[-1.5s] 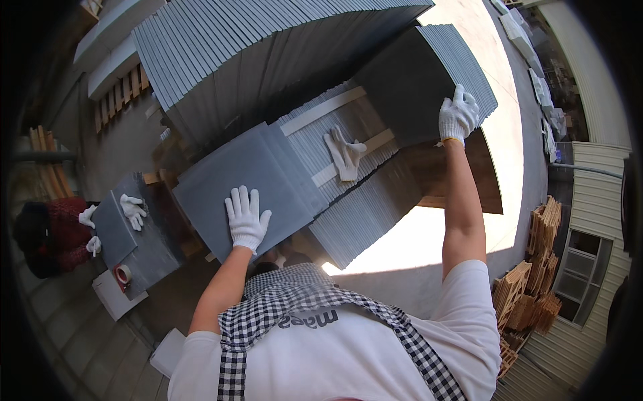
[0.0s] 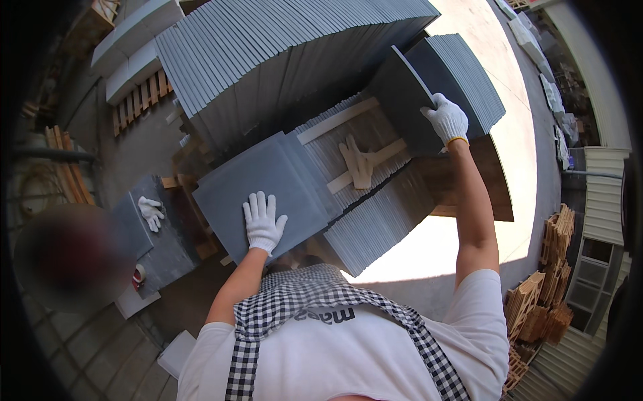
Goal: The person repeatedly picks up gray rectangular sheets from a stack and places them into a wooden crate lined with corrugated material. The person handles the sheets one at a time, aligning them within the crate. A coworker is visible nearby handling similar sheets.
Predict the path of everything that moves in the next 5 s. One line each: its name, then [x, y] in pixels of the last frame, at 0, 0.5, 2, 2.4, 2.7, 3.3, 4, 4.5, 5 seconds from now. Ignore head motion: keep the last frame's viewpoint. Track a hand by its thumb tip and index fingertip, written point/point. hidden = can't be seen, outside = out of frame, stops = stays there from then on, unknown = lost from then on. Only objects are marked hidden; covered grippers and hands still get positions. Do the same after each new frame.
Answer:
gray square tile: [410, 100] [369, 117] [320, 270] [321, 259] [321, 256] [336, 258] stops
left hand: [283, 218]/[270, 197] [370, 107]/[368, 115] [322, 277]/[317, 277] [326, 265]/[323, 262] [327, 261]/[323, 262] [332, 260]/[324, 255] [409, 304]/[413, 279] [392, 337]/[406, 326] [420, 333]/[424, 321]
right hand: [423, 108]/[434, 105] [368, 149]/[379, 141] [336, 292]/[332, 300] [339, 282]/[336, 287] [340, 279]/[337, 284] [352, 285]/[342, 283] [323, 318]/[316, 316] [341, 311]/[337, 311] [346, 309]/[341, 308]

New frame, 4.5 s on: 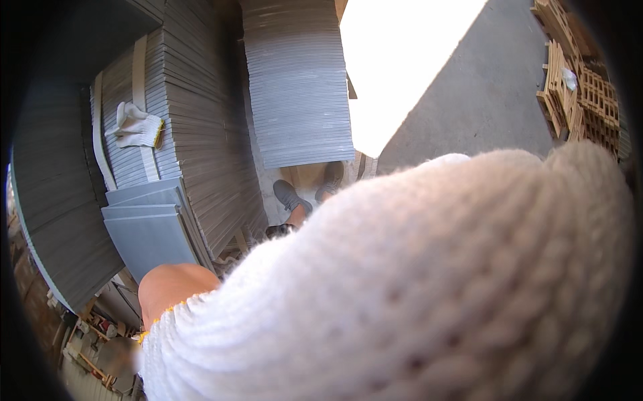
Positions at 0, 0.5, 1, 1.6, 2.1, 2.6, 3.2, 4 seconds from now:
long white foam strip: [359, 180] [359, 180] [359, 180] [359, 180] [359, 180] [359, 180] [368, 171] [374, 116]
long white foam strip: [369, 182] [369, 182] [369, 182] [369, 182] [369, 182] [369, 182] [372, 167] [391, 110]
left hand: [417, 279]/[438, 223] [484, 214]/[477, 167] [255, 124]/[267, 127] [257, 136]/[260, 140] [307, 83]/[298, 64] [314, 79]/[313, 59] [308, 79]/[300, 58] [319, 87]/[314, 64]
right hand: [390, 201]/[386, 206] [395, 190]/[389, 196] [400, 164]/[392, 170] [365, 169]/[361, 175] [378, 163]/[376, 166] [375, 145]/[381, 150] [370, 134]/[379, 136] [375, 128]/[379, 124]

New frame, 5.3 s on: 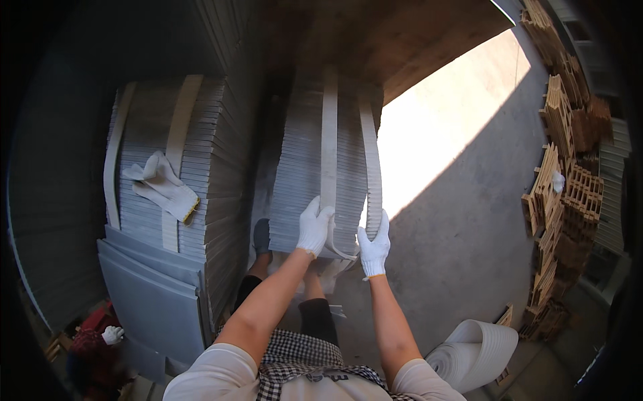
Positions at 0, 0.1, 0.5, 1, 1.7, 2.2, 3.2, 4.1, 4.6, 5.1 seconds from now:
gray square tile: [134, 18] [134, 18] [134, 18] [134, 18] [134, 18] [134, 18] [141, 15] [112, 19] [115, 48] [117, 281]
long white foam strip: [329, 160] [331, 157] [307, 164] [308, 157] [304, 156] [318, 152] stops
long white foam strip: [373, 170] [376, 165] [361, 166] stops
left hand: [329, 208]/[327, 197] [329, 211]/[328, 199] [300, 211]/[299, 204] [301, 203]/[294, 198] [297, 209]/[284, 203] [219, 152]/[215, 136] [138, 53]/[126, 74] [85, 23]/[84, 33] [61, 77]/[75, 72] [71, 295]/[91, 292]
right hand: [361, 230]/[385, 211] [360, 223]/[383, 206] [346, 208]/[368, 194] [328, 208]/[347, 189] [315, 227]/[328, 210] outside unknown

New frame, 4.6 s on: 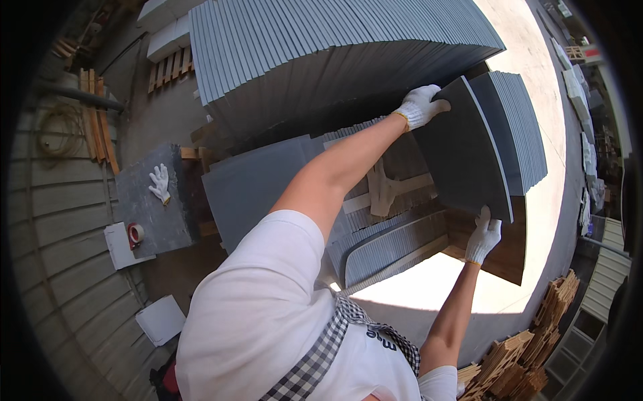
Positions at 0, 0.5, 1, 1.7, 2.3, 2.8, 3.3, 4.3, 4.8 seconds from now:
loose white knit glove: [382, 188] [382, 188] [382, 188] [386, 189] [303, 197] [308, 139] [248, 230] [382, 174] [382, 174]
gray square tile: [464, 152] [361, 208] [287, 196] [284, 195] [284, 192] [287, 196] [284, 191] [279, 190] [279, 190]
gray square tile: [499, 130] [499, 130] [499, 130] [499, 130] [499, 130] [499, 130] [499, 130] [469, 135] [465, 137]
left hand: [450, 104]/[439, 94] [326, 168]/[308, 170] [232, 182]/[229, 198] [231, 183]/[221, 197] [237, 218]/[211, 216] [237, 218]/[217, 219] [216, 222]/[217, 220] [322, 210]/[310, 189] [324, 216]/[315, 197]
right hand: [487, 207]/[489, 204] [439, 224]/[433, 230] [327, 158]/[340, 158] [341, 167]/[350, 149] [312, 214]/[304, 206] [304, 158]/[306, 139] [260, 251]/[248, 232] [507, 150]/[519, 144] [505, 153]/[513, 143]

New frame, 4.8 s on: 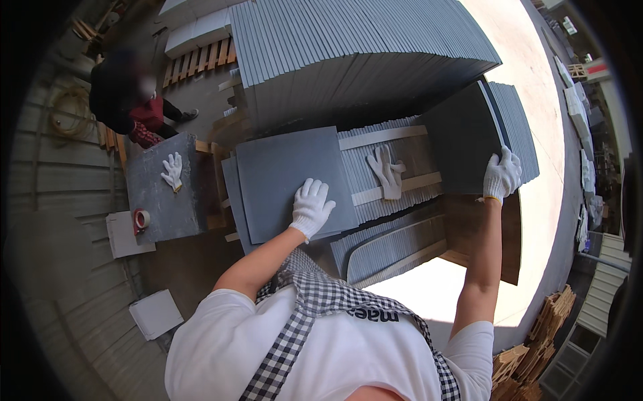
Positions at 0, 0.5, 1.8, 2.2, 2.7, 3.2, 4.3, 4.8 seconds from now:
loose white knit glove: [387, 171] [387, 171] [387, 171] [387, 171] [387, 171] [384, 163] [271, 196] [310, 196]
gray square tile: [462, 140] [463, 138] [378, 185] [289, 191] [281, 188] [283, 188] [280, 181] [276, 181]
left hand: [333, 205]/[326, 187] [331, 207]/[326, 189] [311, 180]/[324, 187] [238, 196]/[245, 207] [234, 192]/[237, 203] [239, 194]/[231, 206] [227, 195]/[238, 213] [244, 177]/[214, 181]
right hand: [497, 155]/[505, 147] [499, 158]/[509, 146] [422, 198]/[416, 201] [327, 195]/[345, 200] [320, 189]/[332, 193] [387, 178]/[383, 161] [276, 222]/[274, 204] [316, 213]/[313, 205]

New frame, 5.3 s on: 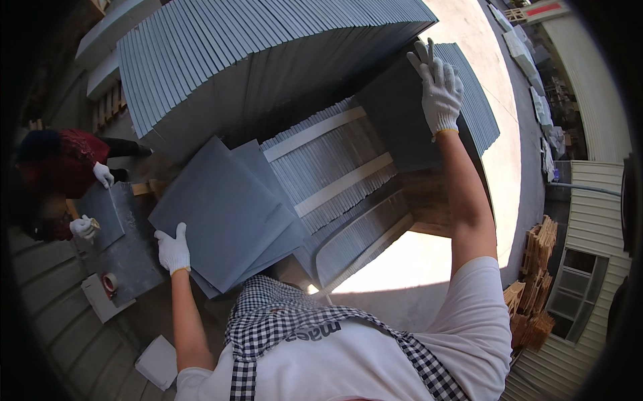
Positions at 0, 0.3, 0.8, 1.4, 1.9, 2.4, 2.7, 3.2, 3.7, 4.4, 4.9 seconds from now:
loose white knit glove: [424, 58] [364, 96] [424, 72] [434, 136] [476, 92] [481, 107] stops
gray square tile: [216, 214] [215, 218] [215, 218] [214, 217] [214, 209] [218, 209] [233, 201] [237, 185] [225, 137] stops
gray square tile: [407, 115] [407, 115] [407, 115] [407, 115] [407, 115] [411, 111] [412, 118] [402, 130] [350, 247] [233, 232] [224, 220]
left hand: [181, 224]/[154, 233] [178, 229]/[154, 235] [179, 229]/[155, 235] [179, 228]/[154, 235] [181, 224]/[155, 232] [184, 221]/[157, 230] [189, 219]/[160, 229] [183, 235]/[165, 240] [274, 249]/[267, 234] [192, 265]/[207, 267] [177, 254]/[193, 257]
right hand: [429, 82]/[425, 64] [373, 114]/[366, 97] [438, 103]/[426, 79] [448, 158]/[439, 137] [484, 104]/[487, 92] [456, 118]/[463, 107] [453, 115]/[462, 103] [420, 129]/[431, 126] [440, 263]/[435, 234] [272, 215]/[282, 212] [256, 209]/[275, 206]

